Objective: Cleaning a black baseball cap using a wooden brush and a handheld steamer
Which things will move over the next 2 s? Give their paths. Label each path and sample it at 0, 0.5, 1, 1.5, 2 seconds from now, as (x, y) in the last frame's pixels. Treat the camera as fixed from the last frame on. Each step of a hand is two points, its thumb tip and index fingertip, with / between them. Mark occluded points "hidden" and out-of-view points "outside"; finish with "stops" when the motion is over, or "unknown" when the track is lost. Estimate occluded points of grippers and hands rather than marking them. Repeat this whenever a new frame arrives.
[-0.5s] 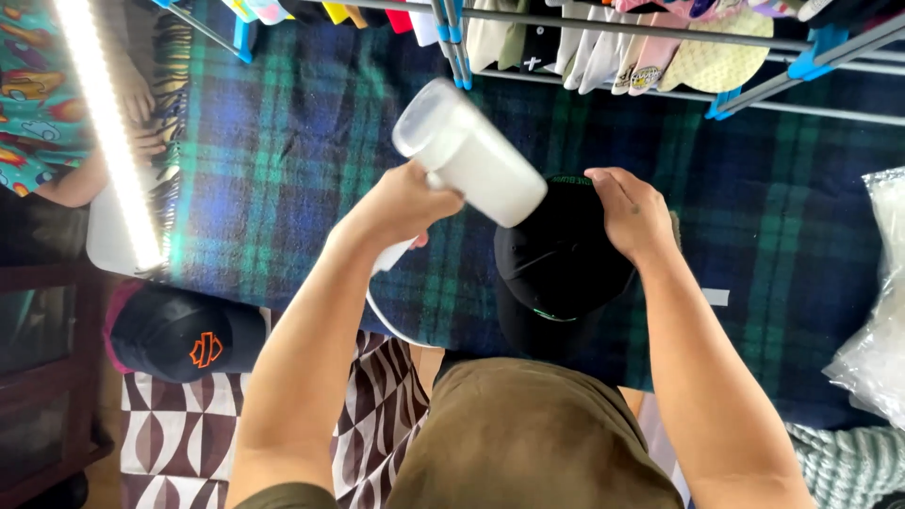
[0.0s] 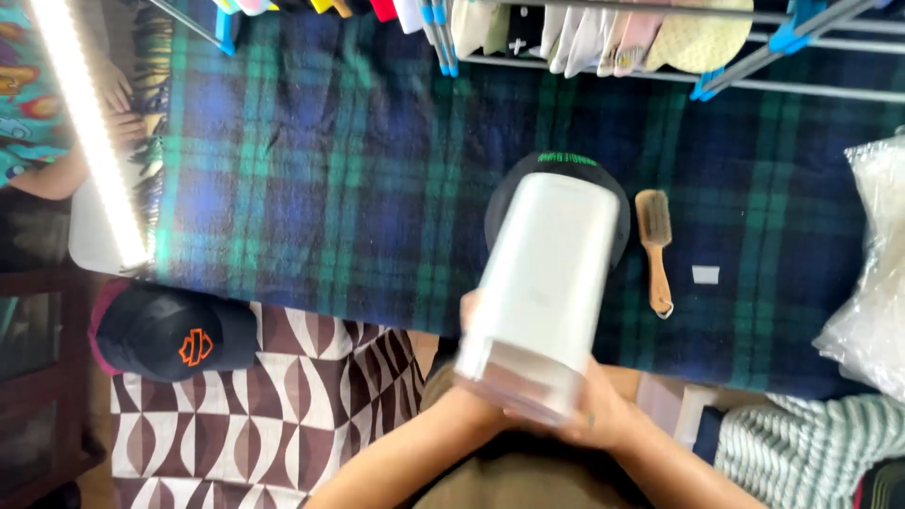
white handheld steamer: (537, 300) (701, 334) (638, 317) (612, 369) (624, 354)
left hand: (677, 344)/(660, 306) (501, 278)/(467, 246) (496, 264)/(490, 249) (491, 267)/(502, 279) (490, 272)/(498, 279)
right hand: (529, 399)/(537, 316) (658, 380)/(687, 350) (635, 343)/(632, 337) (615, 367)/(640, 353) (635, 385)/(657, 363)

